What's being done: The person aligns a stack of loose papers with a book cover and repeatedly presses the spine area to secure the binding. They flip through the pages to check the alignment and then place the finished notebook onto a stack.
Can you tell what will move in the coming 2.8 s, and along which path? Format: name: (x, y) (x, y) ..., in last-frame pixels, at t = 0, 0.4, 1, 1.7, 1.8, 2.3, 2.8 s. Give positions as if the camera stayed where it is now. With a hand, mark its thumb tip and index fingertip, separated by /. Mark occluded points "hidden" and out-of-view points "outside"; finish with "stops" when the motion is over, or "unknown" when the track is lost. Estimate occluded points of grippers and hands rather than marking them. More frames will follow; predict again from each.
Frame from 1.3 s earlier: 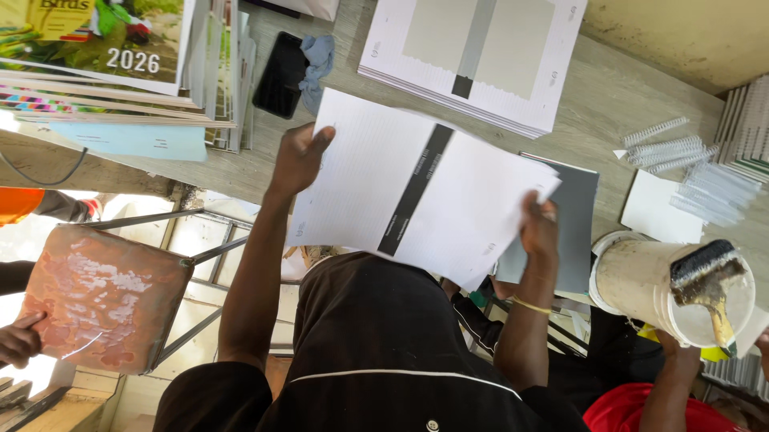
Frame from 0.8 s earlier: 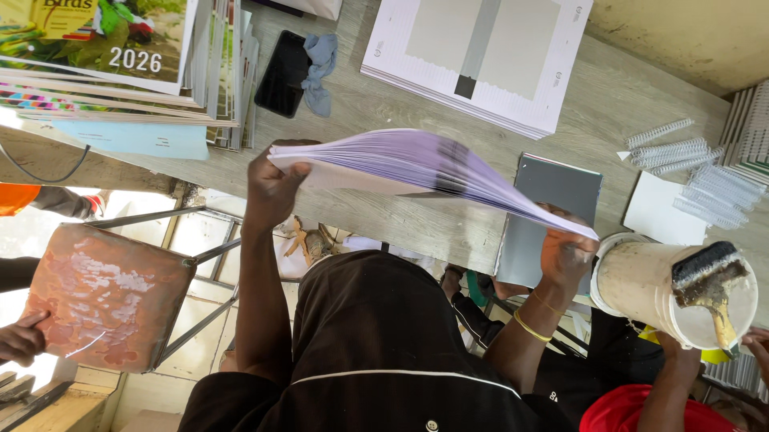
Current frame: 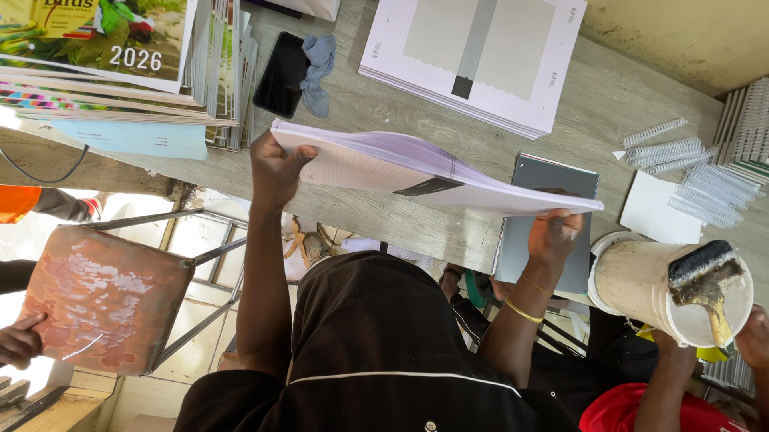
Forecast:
stack of lined sheets with black center stripe: (437, 179) (440, 188) (449, 173) (448, 161) (447, 160) (444, 167) (415, 182)
left hand: (309, 147)/(301, 145) (316, 156)/(308, 145) (326, 147)/(317, 143) (327, 133)/(314, 134) (326, 136)/(315, 139) (326, 147)/(321, 151) (344, 155)/(339, 161)
right hand: (567, 209)/(556, 198) (572, 230)/(569, 212) (577, 215)/(575, 199) (550, 199)/(552, 182) (539, 200)/(542, 182) (518, 196)/(531, 177) (490, 197)/(486, 207)

